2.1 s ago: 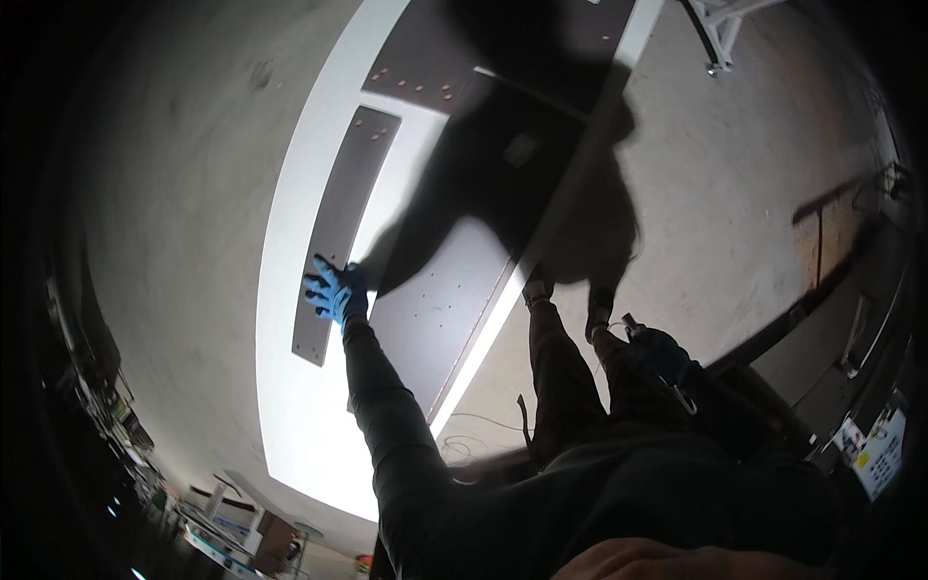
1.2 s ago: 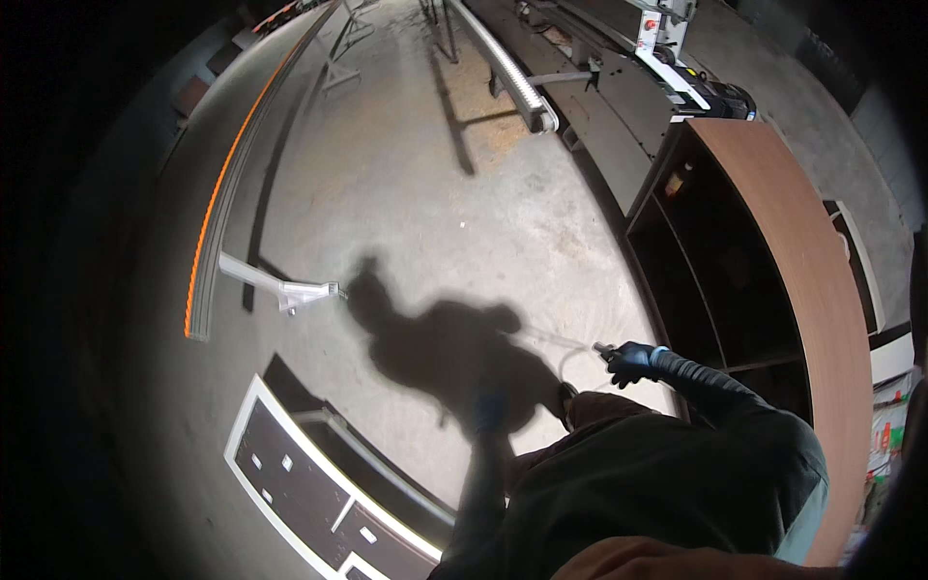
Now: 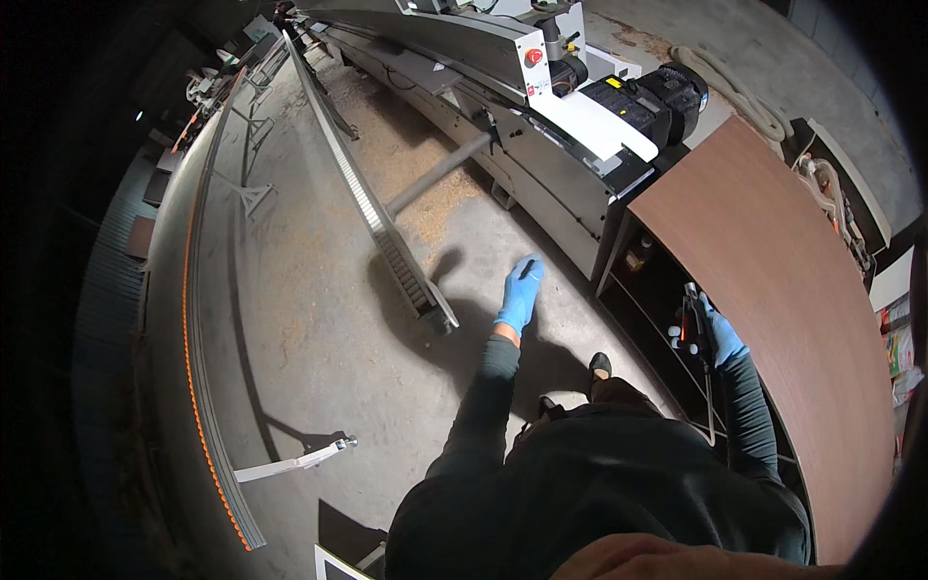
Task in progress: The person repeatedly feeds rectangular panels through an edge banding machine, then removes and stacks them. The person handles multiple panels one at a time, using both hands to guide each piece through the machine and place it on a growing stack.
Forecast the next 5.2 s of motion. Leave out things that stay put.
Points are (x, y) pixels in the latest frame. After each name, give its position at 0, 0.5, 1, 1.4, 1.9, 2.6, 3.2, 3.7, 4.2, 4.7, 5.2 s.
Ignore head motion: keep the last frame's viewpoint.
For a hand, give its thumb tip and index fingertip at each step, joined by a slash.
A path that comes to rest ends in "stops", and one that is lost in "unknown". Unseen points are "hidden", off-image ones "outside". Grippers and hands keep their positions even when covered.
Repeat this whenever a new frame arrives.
air blow gun with hose: (693, 319) (675, 287) (649, 263) (645, 250) (643, 225) (652, 247) (700, 277) (686, 263) (712, 260) (699, 254) (602, 269)
wide dark brown panel: (420, 70) (420, 70) (420, 70) (473, 74) (493, 87) (541, 99) (622, 110) (684, 192) (655, 183) (640, 173) (659, 414)
left hand: (539, 263)/(538, 257) (517, 228)/(515, 224) (490, 166)/(491, 169) (497, 156)/(501, 159) (525, 162)/(541, 165) (548, 179)/(551, 176) (563, 199)/(569, 197) (621, 276)/(626, 274) (625, 261)/(633, 257) (598, 258)/(608, 252) (615, 423)/(617, 422)
right hand: (710, 292)/(685, 301) (681, 264)/(667, 283) (657, 238)/(642, 268) (645, 230)/(633, 245) (636, 199)/(635, 228) (652, 231)/(646, 256) (700, 264)/(693, 289) (687, 261)/(671, 275) (709, 251)/(707, 271) (688, 246)/(687, 274) (591, 266)/(605, 289)

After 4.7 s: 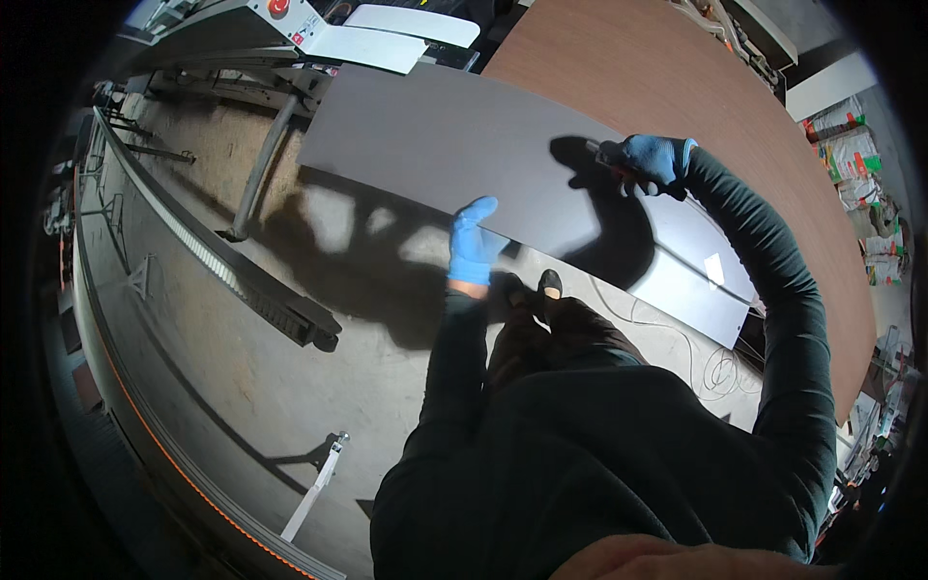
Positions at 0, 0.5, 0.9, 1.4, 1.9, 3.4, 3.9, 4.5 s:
air blow gun with hose: (615, 159) (500, 252) (611, 382) (573, 424) (533, 462) (580, 557) (588, 554) (617, 511)
wide dark brown panel: (515, 167) (594, 386) (608, 479) (602, 570) (646, 561) (641, 564) (636, 574) (626, 557)
narrow dark brown panel: hidden hidden outside outside outside outside outside (628, 538)
left hand: (489, 200)/(498, 184) (580, 380)/(581, 376) (614, 431)/(617, 429) (622, 519)/(614, 516) (672, 547)/(665, 547) (658, 526)/(659, 526) (649, 551)/(655, 559) (633, 543)/(641, 547)
right hand: (598, 155)/(605, 185) (483, 257)/(512, 270) (617, 383)/(621, 378) (581, 429)/(571, 425) (539, 464)/(540, 462) (587, 550)/(580, 558) (591, 550)/(585, 554) (609, 513)/(605, 519)

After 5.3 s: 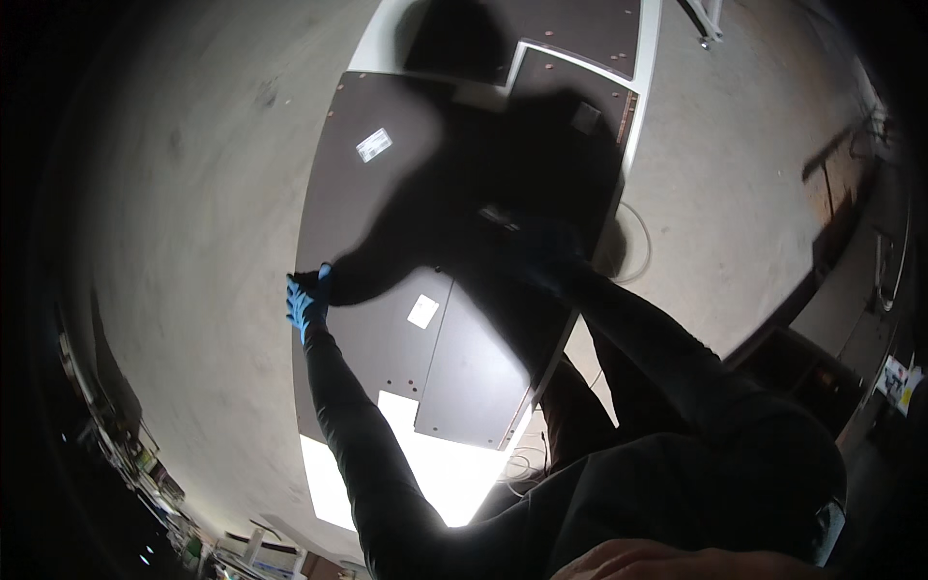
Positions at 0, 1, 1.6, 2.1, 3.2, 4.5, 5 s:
air blow gun with hose: (508, 225) (748, 251) (824, 396) (795, 465) (797, 458) (866, 246) (770, 267)
wide dark brown panel: (362, 246) (413, 323) stops
grooved dark brown panel: hidden (874, 382) (874, 382) (866, 389) (847, 368) (781, 286) (607, 456)
left hand: (330, 266)/(289, 274) (588, 247)/(559, 210) (855, 319)/(846, 308) (863, 367)/(858, 369) (843, 368)/(842, 374) (769, 328)/(770, 315) (598, 466)/(592, 461)
right hand: (506, 238)/(504, 223) (740, 268)/(727, 249) (829, 396)/(826, 386) (800, 457)/(791, 458) (793, 457)/(791, 457) (857, 256)/(852, 250) (766, 286)/(756, 274)

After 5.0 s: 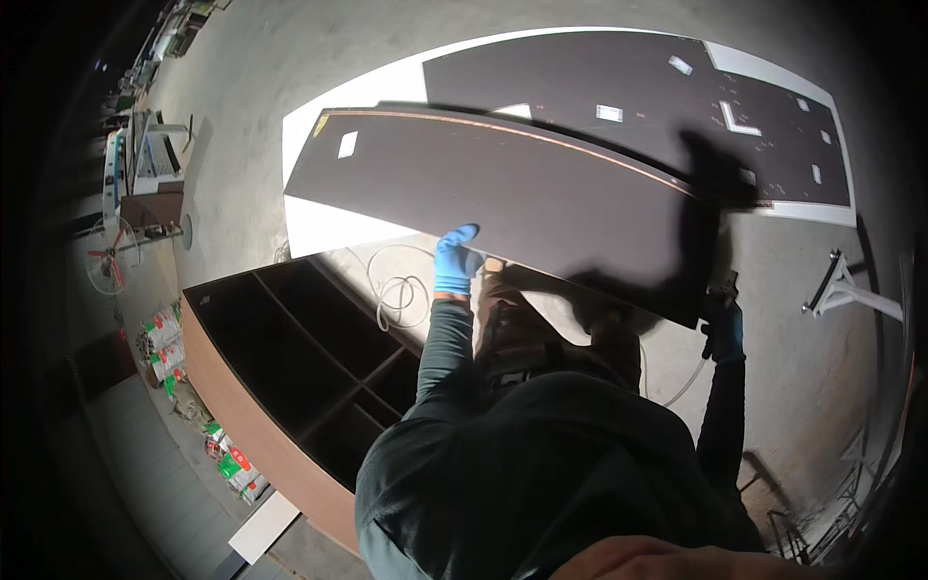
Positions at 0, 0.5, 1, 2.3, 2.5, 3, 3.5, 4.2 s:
air blow gun with hose: (724, 297) (618, 239) (705, 301) (735, 353) (739, 351) (702, 336) (746, 303) (668, 414)
grooved dark brown panel: (508, 196) (454, 201) (568, 101) (768, 80) (790, 87) (774, 89) (783, 79) hidden
left hand: (464, 235)/(468, 227) (392, 246)/(397, 238) (521, 134)/(527, 127) (775, 118)/(770, 104) (799, 143)/(795, 126) (795, 133)/(802, 108) (795, 107)/(798, 91) (772, 380)/(772, 379)
right hand: (710, 301)/(708, 295) (609, 256)/(616, 238) (686, 293)/(693, 290) (729, 340)/(723, 346) (727, 337)/(726, 342) (693, 326)/(694, 332) (755, 286)/(736, 287) (678, 398)/(675, 398)

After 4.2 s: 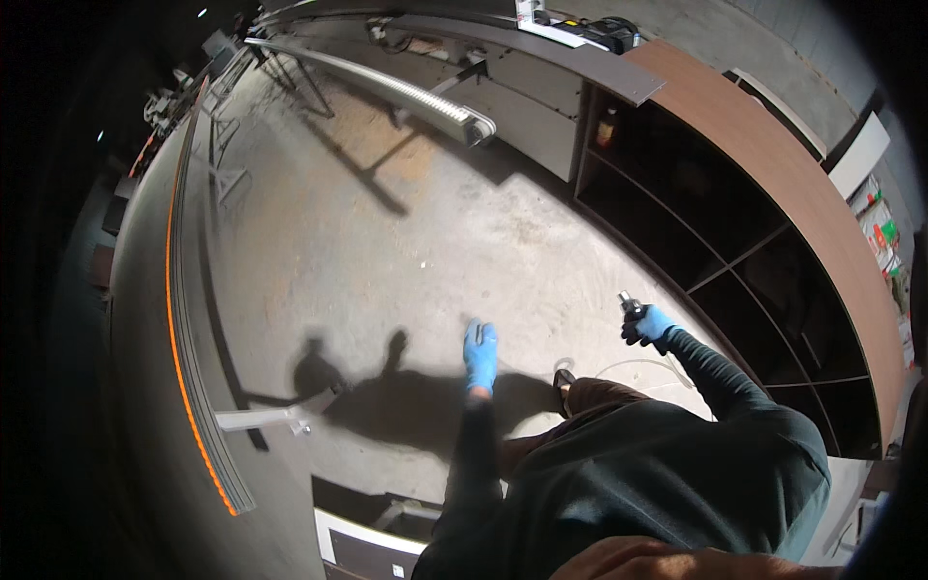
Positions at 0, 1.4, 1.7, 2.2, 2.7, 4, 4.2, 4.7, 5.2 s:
air blow gun with hose: (632, 312) (641, 143) (727, 180) (629, 114) (668, 138) (748, 208) (793, 329) (759, 391) (806, 373)
long dark panel with round stickers: (536, 46) (618, 87) (624, 79) (634, 69) (623, 84) (704, 108) (720, 121) (751, 141) (700, 199)
left hand: (491, 327)/(479, 319) (534, 76)/(550, 80) (558, 93)/(571, 95) (581, 106)/(593, 108) (624, 156)/(629, 159) (643, 157)/(652, 158) (656, 169)/(664, 174) (661, 162)/(671, 167) (661, 237)/(662, 229)
right hand: (625, 329)/(624, 327) (646, 155)/(645, 163) (715, 181)/(716, 187) (639, 124)/(640, 132) (671, 144)/(675, 153) (743, 205)/(736, 211) (786, 324)/(782, 332) (778, 398)/(775, 394) (816, 361)/(812, 355)

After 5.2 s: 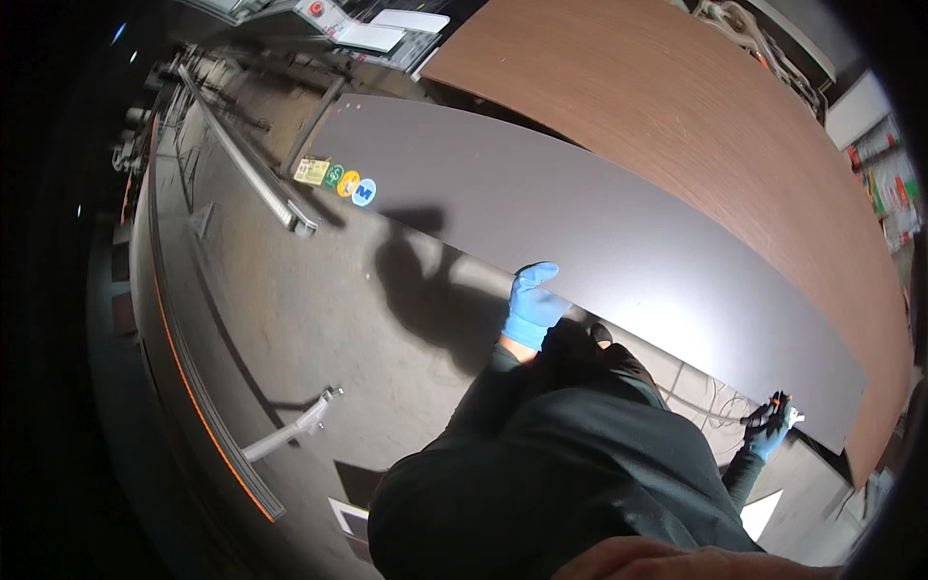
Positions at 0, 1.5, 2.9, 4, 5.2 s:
air blow gun with hose: (773, 415) outside (461, 501) (485, 418) (667, 165)
long dark panel with round stickers: (609, 232) outside (537, 563) (461, 567) hidden
left hand: (557, 284)/(561, 270) outside (618, 501)/(618, 501) (515, 503)/(504, 496) (420, 77)/(442, 80)
right hand: (789, 404)/(788, 392) outside (465, 512)/(464, 503) (495, 441)/(490, 423) (659, 177)/(668, 176)

